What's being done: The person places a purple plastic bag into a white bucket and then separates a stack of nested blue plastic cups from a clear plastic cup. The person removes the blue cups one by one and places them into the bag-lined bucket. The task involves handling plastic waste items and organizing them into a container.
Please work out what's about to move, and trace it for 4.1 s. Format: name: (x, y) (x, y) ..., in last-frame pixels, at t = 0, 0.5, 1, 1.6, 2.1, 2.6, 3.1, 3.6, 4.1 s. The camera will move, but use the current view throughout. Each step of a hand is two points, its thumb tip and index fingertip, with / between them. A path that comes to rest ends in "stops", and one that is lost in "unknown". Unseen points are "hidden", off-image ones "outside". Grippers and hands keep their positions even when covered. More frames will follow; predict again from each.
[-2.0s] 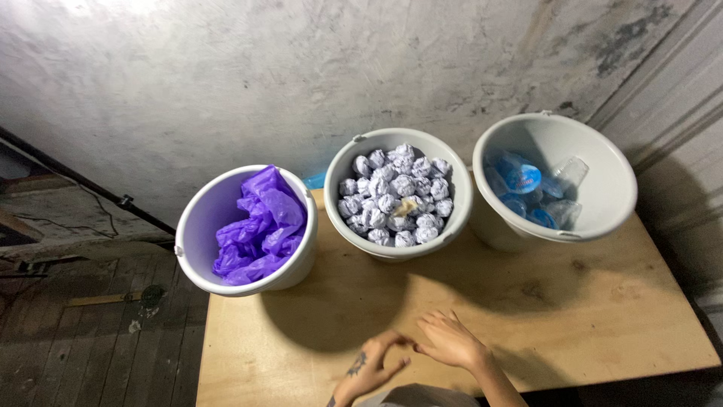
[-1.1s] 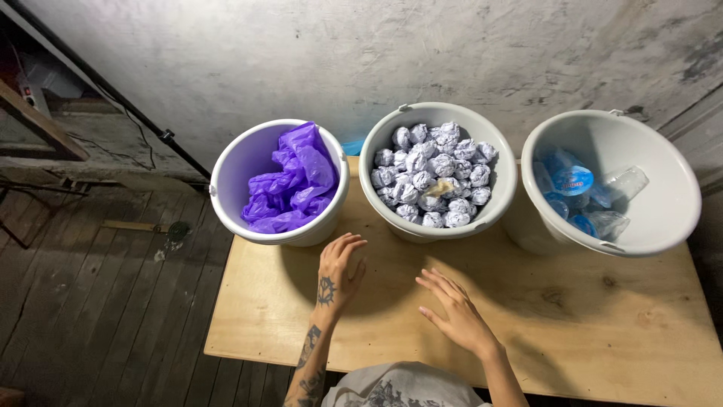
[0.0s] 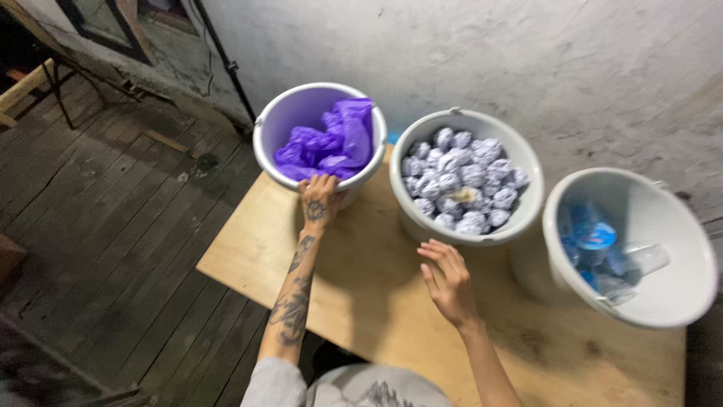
white plastic bucket: (320, 137) (293, 143) (292, 176) (291, 172) (294, 168) (318, 175) (502, 336) (440, 302) (391, 266)
white plastic bucket: (331, 172) hidden hidden hidden hidden hidden (308, 199) (301, 168) (328, 109)
left hand: (345, 189)/(339, 181) (324, 230)/(321, 216) (280, 183)/(270, 161) (261, 166)/(257, 153) (256, 152)/(259, 139) (265, 167)/(276, 153) (269, 162)/(274, 140) (251, 146)/(250, 124) (273, 108)/(267, 90)
right hand: (422, 265)/(421, 251) (359, 195)/(380, 178) (369, 235)/(391, 212) (374, 226)/(393, 208) (379, 213)/(392, 199) (420, 220)/(433, 202) outside (511, 359)/(532, 357) (459, 311)/(471, 301)

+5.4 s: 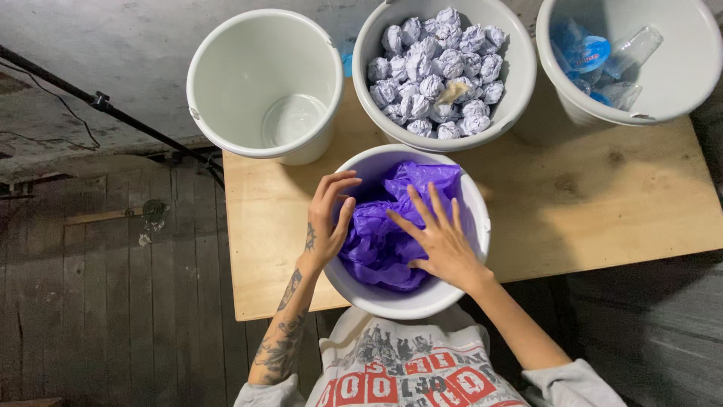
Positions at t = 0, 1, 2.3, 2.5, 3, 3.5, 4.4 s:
purple plastic bag: (398, 224) (490, 195) (419, 226) (410, 225) (363, 257) (373, 240) (400, 246)
bunch of crumpled purple bags: hidden (383, 233) (272, 99) (277, 108) stops
left hand: (350, 198)/(357, 183) (384, 305)/(384, 271) (284, 113)/(270, 115) (296, 136)/(280, 126) (353, 234)/(341, 183) (348, 201)/(338, 210) (310, 235)/(295, 223)
right hand: (409, 260)/(392, 212) (568, 218)/(565, 200) (478, 238)/(468, 214) (470, 234)/(461, 212) (423, 242)/(409, 210) (405, 264)/(397, 224) (493, 217)/(492, 203)

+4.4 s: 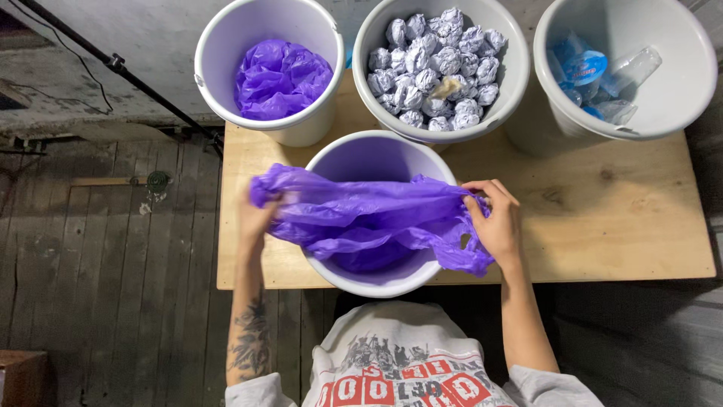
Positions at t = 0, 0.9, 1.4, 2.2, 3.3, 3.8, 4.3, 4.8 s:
white plastic bucket: (380, 215) (380, 215) (380, 215) (380, 215) (380, 215) (380, 215) (337, 210) (344, 211)
purple plastic bag: (371, 217) (367, 192) (369, 189) (363, 195) (350, 217) (353, 217) (358, 217) (371, 217)
left hand: (286, 196)/(275, 183) (309, 147)/(313, 139) (296, 161)/(308, 153) (268, 184)/(273, 189) (240, 239)/(252, 244) (264, 232)/(273, 221) (274, 200)/(261, 173) (270, 206)/(269, 179)
right hand: (464, 198)/(465, 184) (437, 171)/(441, 176) (424, 189)/(434, 175) (438, 266)/(440, 242) (433, 301)/(432, 265) (441, 254)/(454, 219) (322, 251)/(335, 218) (338, 235)/(339, 207)

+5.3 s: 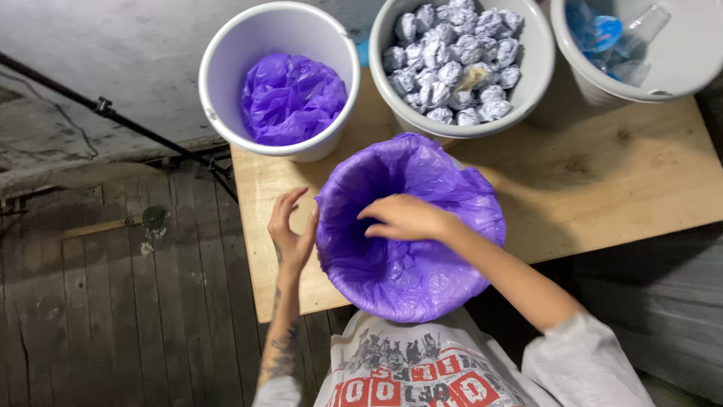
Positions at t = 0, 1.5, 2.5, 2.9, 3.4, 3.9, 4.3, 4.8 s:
white plastic bucket: (409, 228) (437, 232) (431, 237) (433, 232) (432, 232) (443, 229) (451, 228) (453, 225)
purple plastic bag: (409, 228) (434, 231) (429, 236) (431, 231) (431, 231) (436, 230) (443, 227) (434, 223)
left hand: (320, 209)/(310, 188) (375, 176)/(362, 184) (368, 195)/(364, 172) (346, 195)/(374, 196) (336, 190)/(363, 180) (375, 189)/(377, 168) (395, 276)/(350, 226) (395, 274)/(355, 213)
right hand: (372, 234)/(366, 218) (389, 226)/(379, 210) (425, 224)/(431, 210) (409, 273)/(403, 251) (428, 232)/(424, 212) (430, 200)/(436, 181) (483, 220)/(522, 167) (410, 253)/(408, 236)

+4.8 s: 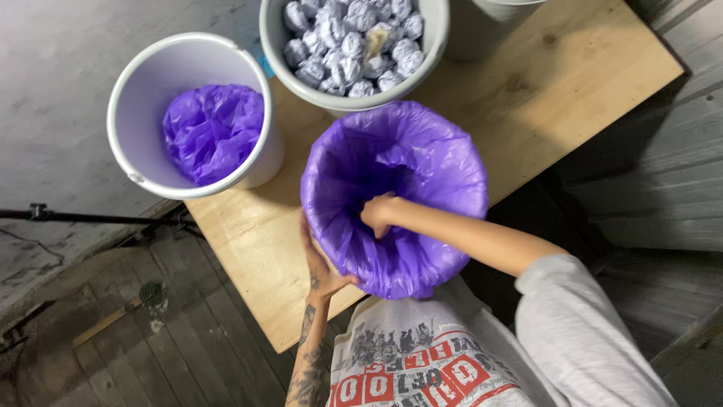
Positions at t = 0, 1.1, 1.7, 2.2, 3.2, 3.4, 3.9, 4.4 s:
white bucket of plastic cups: (491, 14) (491, 14) outside (562, 68) (550, 104) stops
left hand: (361, 267)/(304, 224) (499, 202)/(486, 150) (464, 178)/(430, 154) (481, 211)/(448, 170) (340, 276)/(290, 281) (402, 200)/(378, 196) (489, 134)/(485, 136) (522, 149)/(508, 139)
right hand: (380, 237)/(374, 222) (470, 57)/(479, 13) (518, 49)/(514, 37) (532, 164)/(524, 144) (522, 172)/(513, 155) (490, 153)/(482, 123) (595, 94)/(555, 75) (564, 107)/(549, 89)

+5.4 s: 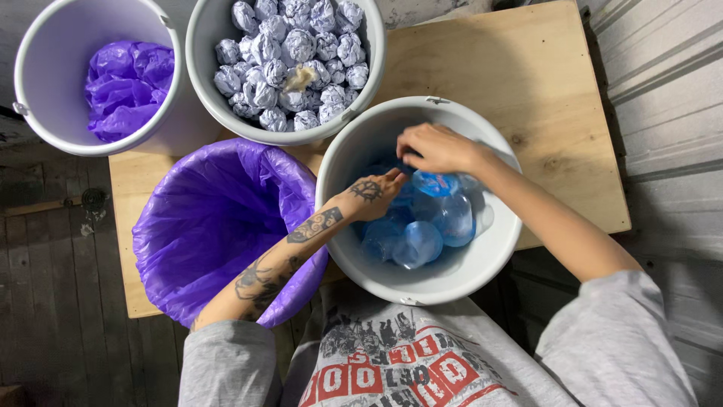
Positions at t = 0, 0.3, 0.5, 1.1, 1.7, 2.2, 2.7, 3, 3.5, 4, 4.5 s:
stack of blue-rimmed plastic cups: hidden hidden hidden (403, 159) (372, 199) (302, 208) (214, 245) (193, 249) (199, 234) (192, 252) (177, 222)
left hand: (388, 199)/(404, 179) (381, 221)/(396, 215) (379, 217)/(394, 209) (368, 197)/(372, 164) (372, 181)/(368, 155) (296, 221)/(259, 184) (203, 255)/(207, 242) (176, 251)/(186, 243) (183, 240)/(192, 232) (197, 266)/(174, 242) (191, 243)/(138, 206)
right hand: (409, 160)/(406, 154) (408, 163)/(402, 158) (396, 170)/(386, 164) (416, 155)/(406, 137) (400, 194)/(396, 147) (328, 255)/(342, 192) (209, 253)/(233, 217) (180, 249)/(210, 227) (201, 232)/(216, 213) (213, 247)/(211, 215) (191, 237)/(203, 204)

